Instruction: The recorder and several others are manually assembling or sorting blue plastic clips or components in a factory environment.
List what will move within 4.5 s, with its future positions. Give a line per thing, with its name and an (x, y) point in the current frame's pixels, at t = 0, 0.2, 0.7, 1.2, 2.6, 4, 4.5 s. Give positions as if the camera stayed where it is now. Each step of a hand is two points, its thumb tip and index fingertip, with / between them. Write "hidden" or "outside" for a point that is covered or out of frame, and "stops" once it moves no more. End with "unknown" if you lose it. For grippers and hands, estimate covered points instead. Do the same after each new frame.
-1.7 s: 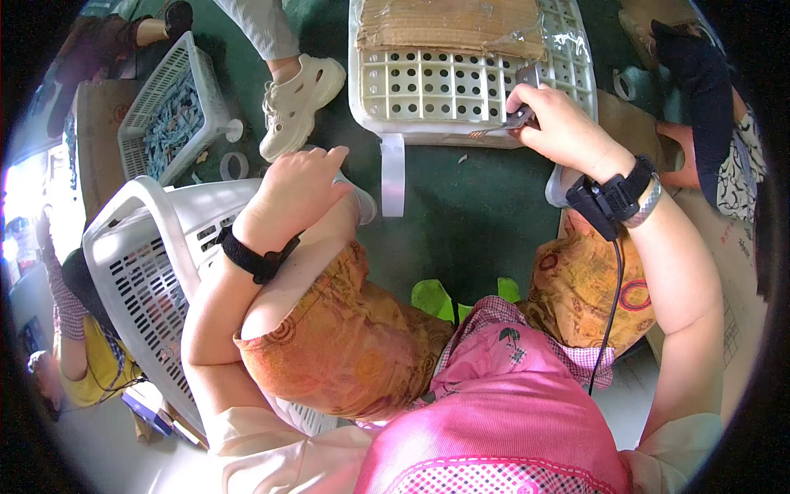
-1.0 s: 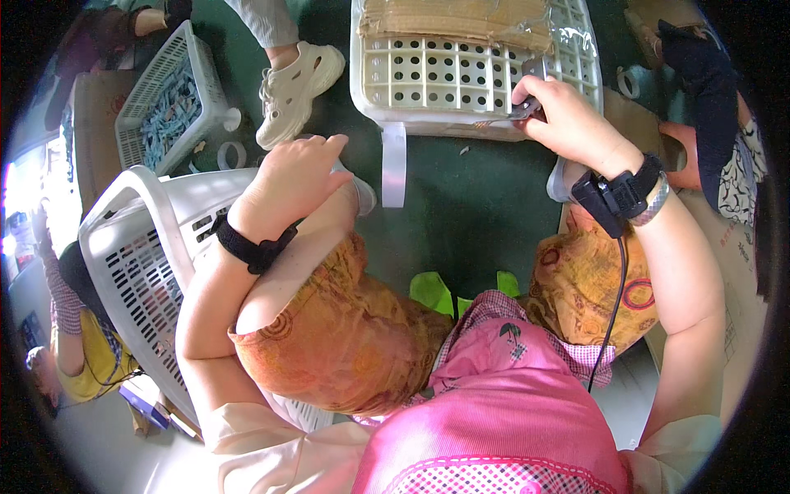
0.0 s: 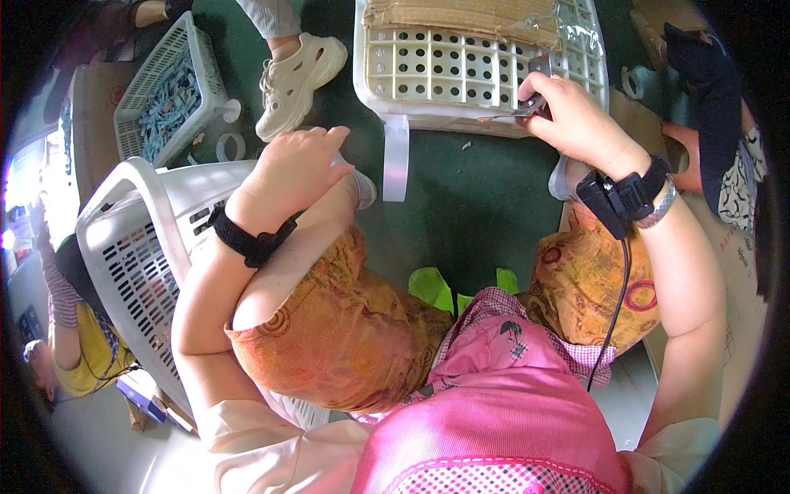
metal tape cutter: (531, 105) (530, 106) (529, 106) (529, 105) (525, 102) (582, 104) (590, 87)
large white laundry basket: (144, 263) (144, 263) (144, 263) (144, 263) (144, 263) (144, 263) (199, 294)
right hand: (529, 117)/(529, 98) (529, 116)/(530, 97) (528, 118)/(529, 98) (527, 118)/(529, 98) (529, 109)/(526, 100) (575, 106)/(579, 94) (577, 94)/(583, 79)

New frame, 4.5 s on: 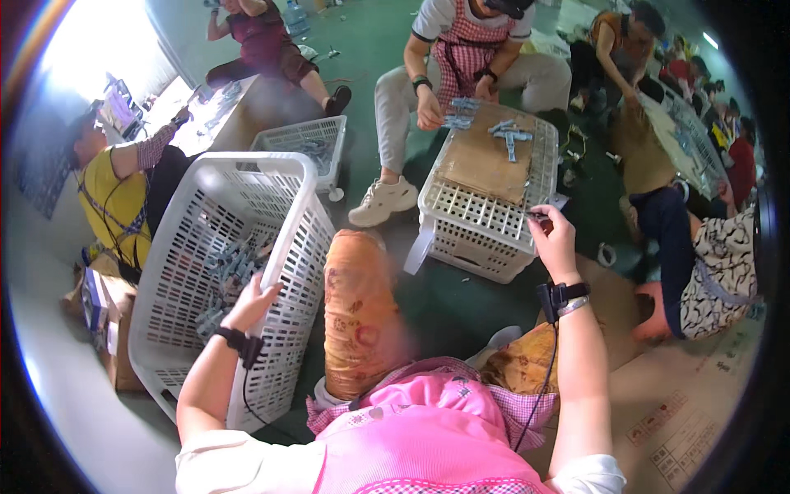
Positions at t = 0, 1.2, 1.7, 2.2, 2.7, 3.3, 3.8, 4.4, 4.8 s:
metal tape cutter: (538, 219) (511, 232) (513, 235) (529, 232) (509, 225) (525, 246) (531, 244) stops
large white laundry basket: (228, 282) (230, 288) (224, 295) (213, 287) stops
left hand: (277, 286)/(261, 272) (264, 312)/(251, 291) (255, 329)/(241, 307) (309, 247)/(302, 214) (353, 158)/(344, 156) (314, 182)/(303, 162) (319, 187)/(304, 172) (326, 188)/(316, 174) (321, 180)/(316, 171)
right hand: (530, 223)/(535, 214) (510, 237)/(505, 228) (512, 237)/(512, 228) (527, 236)/(527, 227) (518, 235)/(512, 218) (516, 257)/(526, 239) (522, 254)/(532, 240) (525, 252)/(533, 239) (520, 260)/(535, 243)

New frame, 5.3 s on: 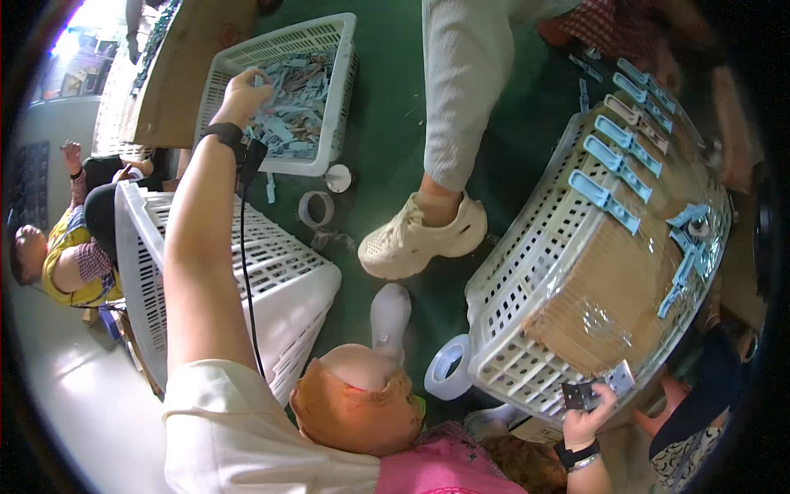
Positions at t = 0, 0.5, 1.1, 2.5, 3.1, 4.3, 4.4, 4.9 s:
metal tape cutter: (588, 393) (570, 433) (575, 420) (581, 410) (573, 400) (616, 473) (615, 473) (618, 482)
bunch of blue plastic clips: (259, 89) (553, 257) (647, 303) (647, 303) (647, 303) hidden hidden hidden
bunch of blue and beige plastic clips: hidden hidden hidden (326, 107) (287, 97) outside outside hidden
left hand: (272, 91)/(272, 84) (603, 281)/(611, 245) (649, 244)/(654, 205) (339, 133)/(334, 106) (308, 111)/(294, 91) outside outside outside
right hand: (573, 396)/(597, 389) (571, 436)/(587, 431) (573, 424)/(587, 417) (561, 407)/(588, 407) (559, 401)/(581, 395) (606, 469)/(616, 476) (607, 469)/(617, 476) (603, 479)/(616, 482)

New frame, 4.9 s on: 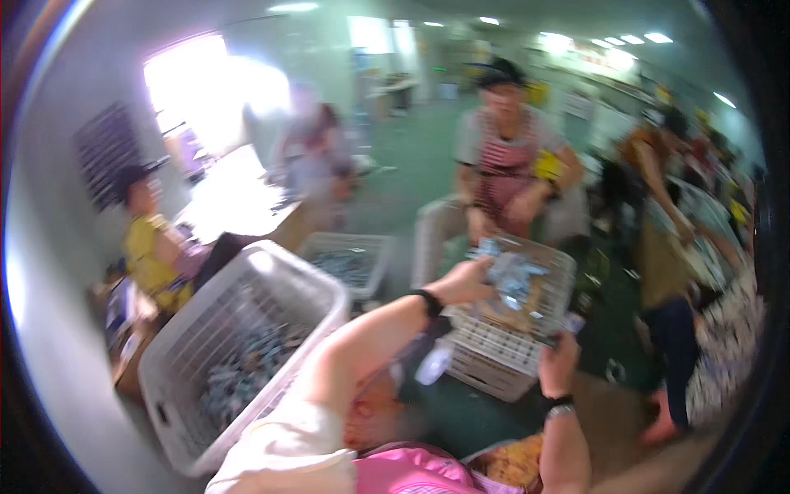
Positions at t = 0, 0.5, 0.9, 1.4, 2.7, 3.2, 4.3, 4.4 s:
metal tape cutter: (555, 338) (550, 332) (536, 335) (530, 331) (503, 349) (504, 335) (494, 339) (493, 339)
roll of clear tape: (433, 364) hidden hidden hidden (425, 362) (426, 359) (417, 362) (418, 362)
bunch of blue and beige plastic clips: (496, 269) (497, 290) (507, 282) (503, 286) (493, 295) stops
left hand: (492, 296)/(489, 272) (500, 305)/(499, 290) (510, 295)/(509, 279) (508, 301)/(505, 276) (426, 371)/(414, 363) (432, 372)/(417, 372) (422, 368)/(418, 358) (423, 368)/(418, 359)
right hand: (544, 347)/(550, 336) (544, 341)/(552, 329) (534, 341)/(539, 328) (526, 337)/(533, 324) (506, 354)/(506, 340) (506, 339)/(506, 325) (497, 346)/(495, 332) (497, 346)/(494, 333)

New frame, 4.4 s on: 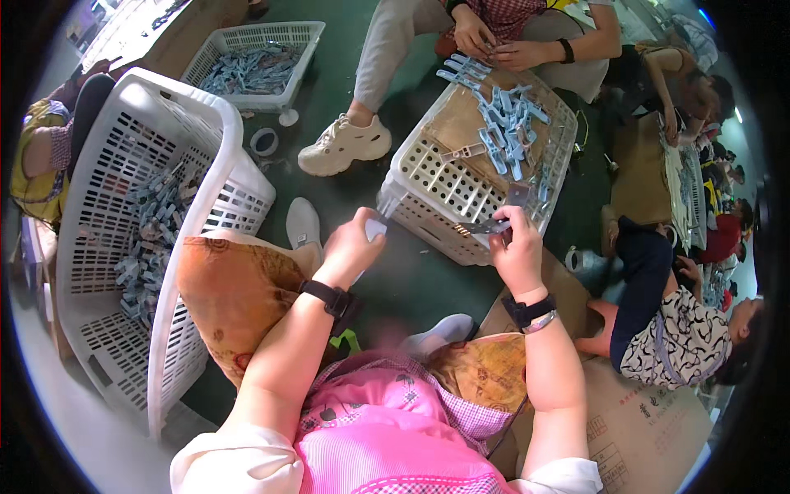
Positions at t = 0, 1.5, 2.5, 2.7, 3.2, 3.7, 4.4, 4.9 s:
metal tape cutter: (495, 225) (460, 174) (472, 178) (467, 175) (468, 174) (467, 178) (489, 210) (488, 241)
roll of clear tape: (374, 227) (382, 226) (383, 221) (384, 222) (383, 223) (383, 221) (383, 216) (389, 211)
left hand: (380, 237)/(373, 217) (391, 217)/(382, 200) (394, 215)/(383, 197) (394, 216)/(383, 200) (392, 216)/(382, 198) (394, 218)/(384, 200) (395, 215)/(385, 194) (394, 212)/(385, 191)
right hand: (496, 235)/(500, 217) (468, 173)/(471, 154) (484, 199)/(480, 183) (479, 193)/(474, 178) (475, 184)/(471, 166) (473, 192)/(470, 175) (502, 225)/(500, 204) (507, 248)/(501, 225)

